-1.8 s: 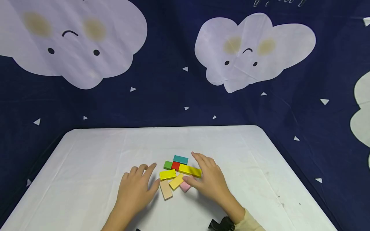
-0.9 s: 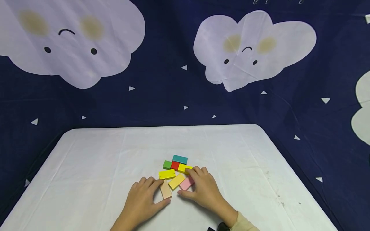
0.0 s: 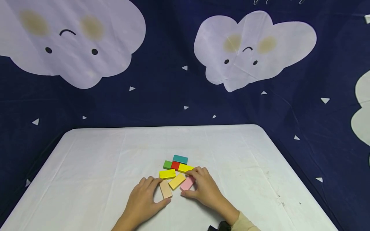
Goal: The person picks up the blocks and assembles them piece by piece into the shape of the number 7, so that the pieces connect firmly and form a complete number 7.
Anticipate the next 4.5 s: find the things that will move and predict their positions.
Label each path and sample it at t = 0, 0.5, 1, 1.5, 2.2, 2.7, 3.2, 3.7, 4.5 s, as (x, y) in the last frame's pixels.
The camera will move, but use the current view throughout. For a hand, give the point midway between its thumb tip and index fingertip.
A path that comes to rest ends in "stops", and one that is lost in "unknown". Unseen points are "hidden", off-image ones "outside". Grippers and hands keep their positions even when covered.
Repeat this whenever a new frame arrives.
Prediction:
pink block: (187, 184) (188, 184) (186, 185) (187, 185) (198, 190) (197, 193) stops
right hand: (184, 184) (185, 186) (184, 186) (184, 186) (196, 192) (195, 195) stops

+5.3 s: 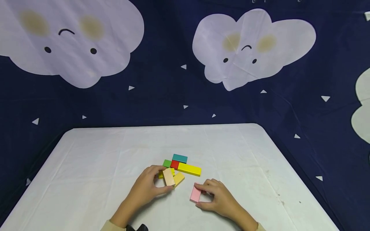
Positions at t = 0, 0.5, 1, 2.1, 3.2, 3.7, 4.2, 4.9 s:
natural wood block: (169, 177) (188, 164) (204, 167) (205, 174) (201, 175) stops
left hand: (171, 179) (189, 165) (205, 168) (206, 174) (200, 175) stops

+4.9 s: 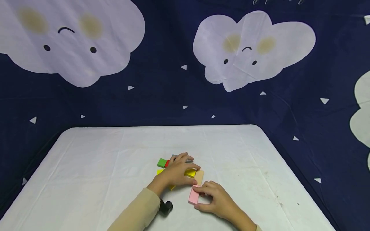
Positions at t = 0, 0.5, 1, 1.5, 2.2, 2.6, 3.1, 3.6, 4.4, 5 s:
teal block: (177, 159) (177, 159) (177, 159) (177, 159) (177, 159) (177, 159) (176, 158) (177, 158) (181, 157) (193, 154)
left hand: (199, 176) (195, 178) (191, 183) (191, 200) (196, 204) (195, 203) (195, 201) stops
right hand: (194, 199) (194, 198) (201, 192) (204, 178) (190, 159) (180, 156) (176, 160) (175, 158) (181, 159) (192, 156)

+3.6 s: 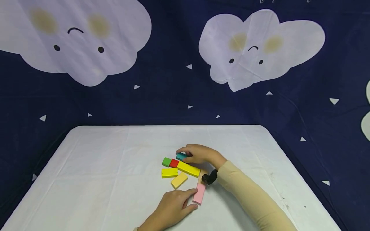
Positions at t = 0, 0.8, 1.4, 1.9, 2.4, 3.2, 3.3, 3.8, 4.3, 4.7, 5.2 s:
teal block: (182, 157) (186, 156) (198, 153) (204, 156) (205, 159) (207, 160) (207, 160) (207, 161) (207, 162) (207, 161) hidden
right hand: (180, 158) (185, 159) (197, 156) (203, 159) (204, 163) (206, 163) (206, 164) (207, 164) (206, 165) (205, 161) (191, 168)

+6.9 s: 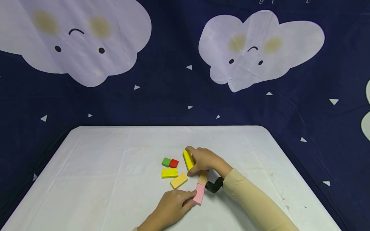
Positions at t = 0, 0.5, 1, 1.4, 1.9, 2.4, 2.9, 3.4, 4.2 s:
long yellow block: (188, 160) (199, 144) (207, 144) (208, 146) (210, 146) (210, 147) (210, 147) (210, 147) hidden
right hand: (187, 162) (198, 145) (207, 146) (207, 149) (208, 151) (209, 151) (210, 148) (210, 150) (197, 142)

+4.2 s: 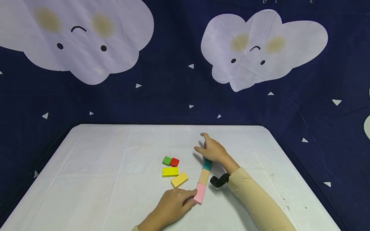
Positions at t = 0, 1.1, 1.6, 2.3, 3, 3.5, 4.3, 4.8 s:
small red block: (175, 162) (174, 162) (178, 160) (185, 151) (207, 138) (214, 138) stops
right hand: (198, 141) (176, 160) (179, 159) (186, 152) (208, 138) (215, 138) stops

